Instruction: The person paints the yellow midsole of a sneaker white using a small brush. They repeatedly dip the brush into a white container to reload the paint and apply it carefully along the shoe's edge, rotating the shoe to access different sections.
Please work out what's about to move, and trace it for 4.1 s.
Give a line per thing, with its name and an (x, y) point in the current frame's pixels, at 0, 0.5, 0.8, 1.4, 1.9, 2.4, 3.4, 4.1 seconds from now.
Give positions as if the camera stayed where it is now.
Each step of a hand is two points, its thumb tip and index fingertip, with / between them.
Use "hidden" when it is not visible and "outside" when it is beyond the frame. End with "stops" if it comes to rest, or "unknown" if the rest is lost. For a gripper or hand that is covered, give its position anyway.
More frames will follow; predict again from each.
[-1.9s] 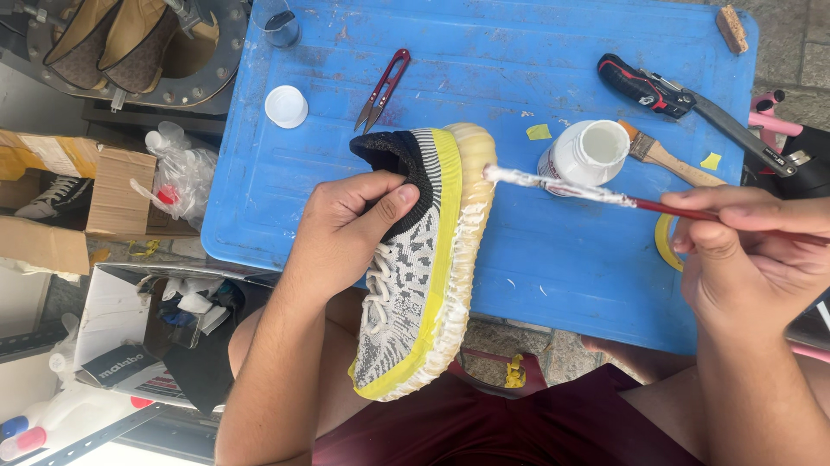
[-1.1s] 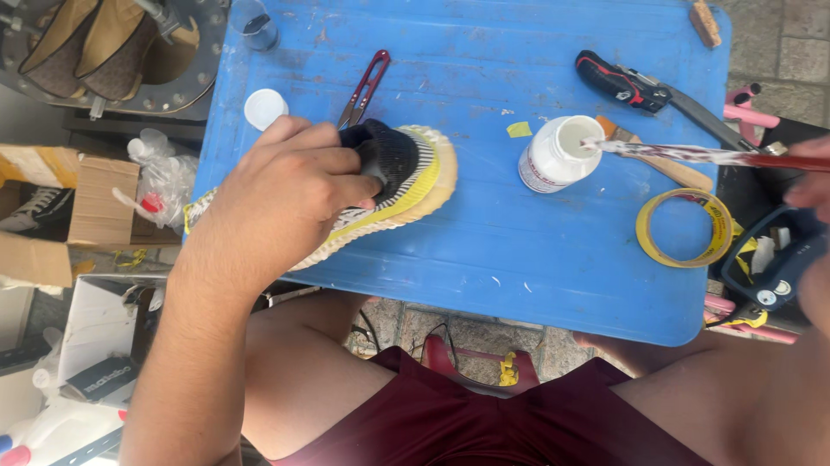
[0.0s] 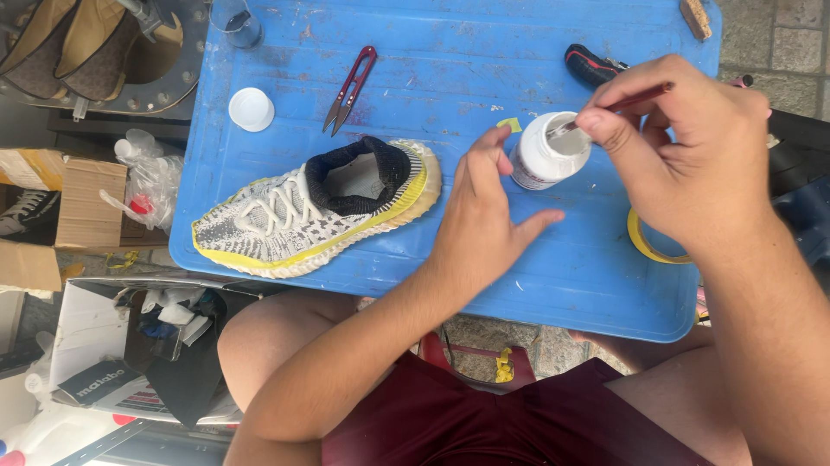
white and black knit sneaker with yellow tape: (318, 214) (318, 214) (318, 214) (318, 214) (318, 214) (370, 206) (426, 257) (428, 251)
thin red-handled paintbrush: (610, 109) (600, 151) (656, 132) (706, 103) (707, 100) (710, 98) (652, 166) (656, 177)
left hand: (556, 218)/(501, 155) (552, 192)/(508, 150) (554, 193)/(512, 143) (562, 192)/(510, 141) (392, 233)/(366, 189) (356, 188)/(349, 167) (420, 193)/(421, 191) (414, 187)/(418, 184)
right hand: (586, 112)/(613, 106) (579, 152)/(603, 146) (625, 119)/(657, 129) (780, 92)/(767, 111) (813, 123)/(776, 137) (811, 122)/(769, 136) (707, 188)/(726, 182) (710, 203)/(727, 190)

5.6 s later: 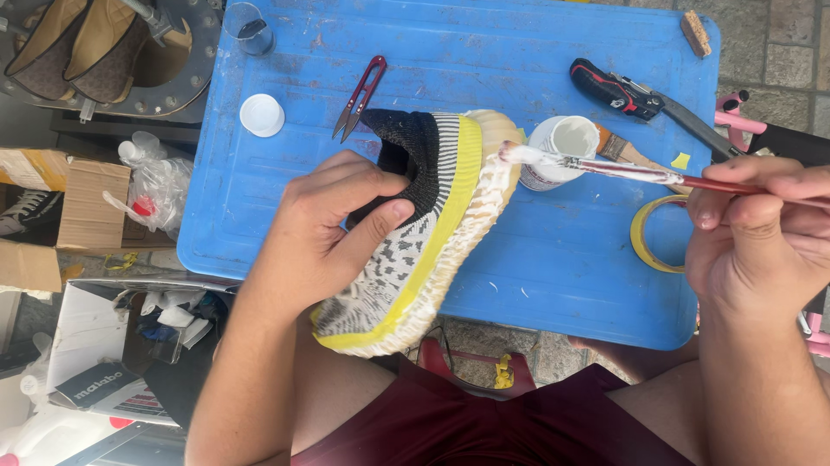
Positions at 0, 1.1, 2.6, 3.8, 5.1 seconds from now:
white and black knit sneaker with yellow tape: (418, 237) (383, 225) (396, 242) (396, 239) (396, 229)
thin red-handled paintbrush: (681, 180) (624, 214) (641, 194) (620, 203) (589, 223)
left hand: (407, 209)/(404, 191) (373, 201)/(372, 178) (383, 190)/(385, 177) (386, 181)/(388, 169) (367, 162)/(375, 154)
right hand: (757, 212)/(764, 203) (685, 245)/(709, 234) (700, 218)/(718, 212) (663, 221)/(680, 211) (648, 238)/(654, 225)

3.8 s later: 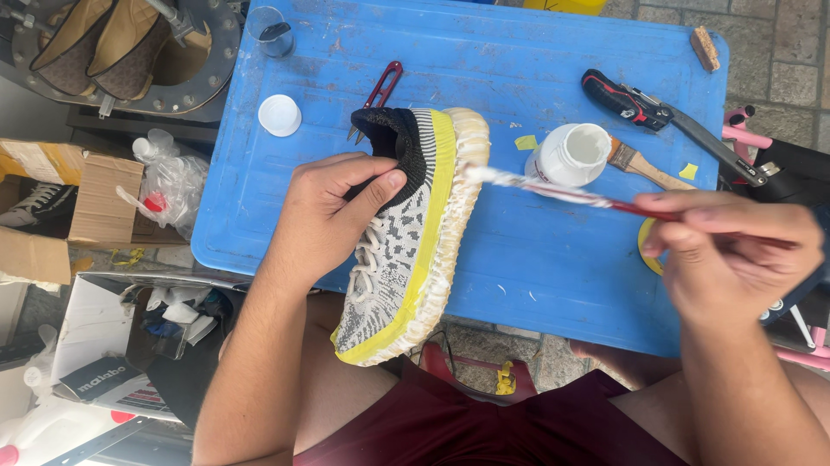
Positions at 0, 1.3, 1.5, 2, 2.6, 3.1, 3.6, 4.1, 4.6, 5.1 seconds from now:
thin red-handled paintbrush: (629, 208) (599, 227) (603, 209) (601, 212) (585, 241) (606, 213) (649, 199) (628, 204) (637, 212) (634, 211)
left hand: (401, 180)/(403, 168) (382, 161)/(390, 154) (380, 160)/(388, 153) (379, 158)/(387, 153) (372, 155)/(382, 150) (371, 159)/(381, 153) (382, 175)/(394, 165) (381, 172)/(394, 165) (389, 176)/(399, 169) (400, 190)/(403, 180)
right hand: (672, 226)/(689, 217) (656, 242)/(662, 230) (658, 235)/(666, 225) (658, 228)/(668, 222) (652, 235)/(657, 232) (667, 225)/(681, 221) (710, 215)/(722, 211) (698, 213)/(710, 210) (696, 234)/(712, 217) (713, 229)/(731, 222)

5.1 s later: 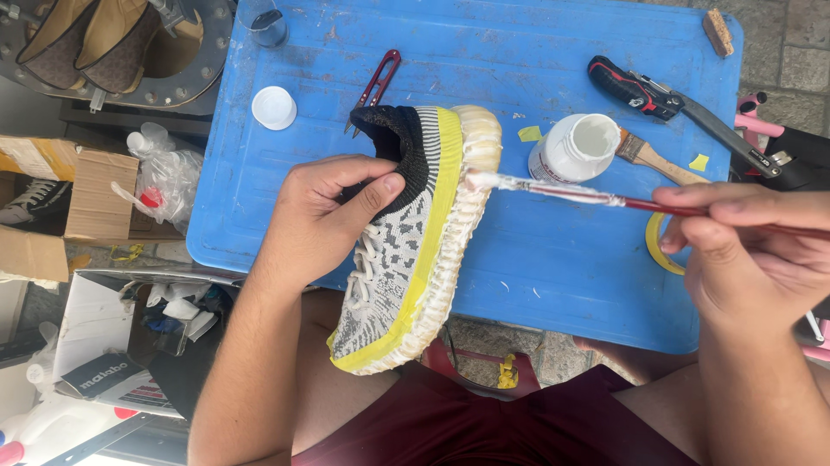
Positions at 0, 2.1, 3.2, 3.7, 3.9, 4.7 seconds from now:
white and black knit sneaker with yellow tape: (415, 239) (380, 212) (402, 233) stops
thin red-handled paintbrush: (638, 203) (746, 132) (654, 226) (633, 245) (609, 264) (652, 231)
left hand: (397, 184)/(400, 174) (373, 202)/(386, 180) (404, 194)/(401, 191) (401, 189)/(396, 186) (396, 187)/(394, 182) (378, 177)/(379, 167)
right hand: (721, 222)/(739, 214) outside/(817, 160) (719, 250)/(740, 231) (675, 269)/(694, 264) (659, 284)/(683, 279) (712, 265)/(740, 251)

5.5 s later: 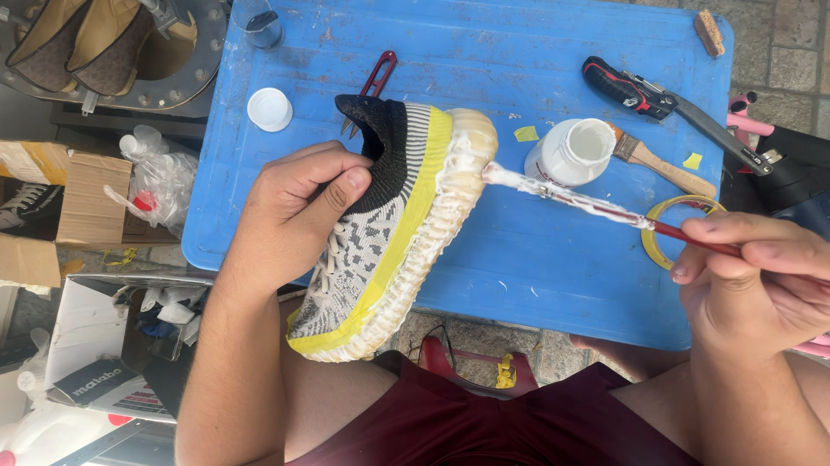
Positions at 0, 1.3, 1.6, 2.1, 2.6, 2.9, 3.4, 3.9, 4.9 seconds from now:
white and black knit sneaker with yellow tape: (396, 234) (388, 234) (387, 214) (328, 194) (314, 193) (304, 193) (292, 212) (303, 208) (319, 179)
thin red-handled paintbrush: (658, 227) (669, 218) (654, 231) (714, 208) (730, 186) (721, 172) (673, 172) (673, 170) (540, 238)
left hand: (366, 176)/(373, 173) (374, 201)/(372, 194) (363, 211)/(365, 192) (317, 215)/(356, 194) (340, 224)/(350, 192) (388, 187)/(349, 183) (304, 207)/(289, 177) (320, 201)/(303, 174) (359, 142)/(330, 123)
right hand: (726, 261)/(745, 249) (740, 246)/(755, 231) (727, 254)/(748, 236) (806, 229)/(767, 228) (798, 222)/(769, 220) (777, 213)/(757, 209) (722, 208)/(713, 201) (719, 219)/(720, 209) (586, 250)/(602, 242)

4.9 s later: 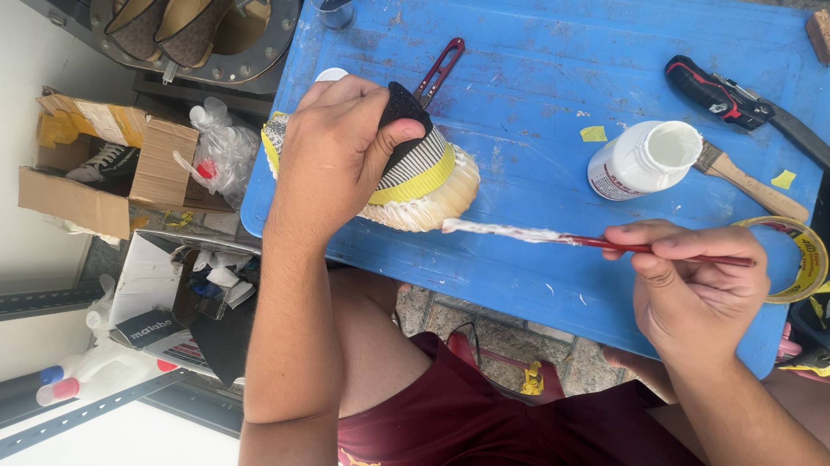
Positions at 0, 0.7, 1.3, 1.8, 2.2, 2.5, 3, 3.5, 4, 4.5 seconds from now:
white and black knit sneaker with yellow tape: (383, 162) (378, 169) (379, 172) (376, 175) (385, 178) stops
thin red-handled paintbrush: (597, 242) (604, 236) (591, 268) (558, 303) (821, 187) (803, 167) (776, 120) outside (640, 232) (641, 259)
left hand: (425, 128)/(399, 108) (424, 139)/(397, 122) (431, 149)/(397, 130) (429, 152)/(397, 136) (436, 160)/(398, 148) (441, 166)/(396, 155) (446, 169)/(401, 162) (440, 159)/(404, 147) stops
right hand: (647, 260)/(666, 253) (661, 250)/(679, 242) (631, 298)/(651, 285) (602, 341)/(629, 332) outside outside (778, 144)/(799, 136) outside (701, 240)/(730, 253) (697, 259)/(730, 274)

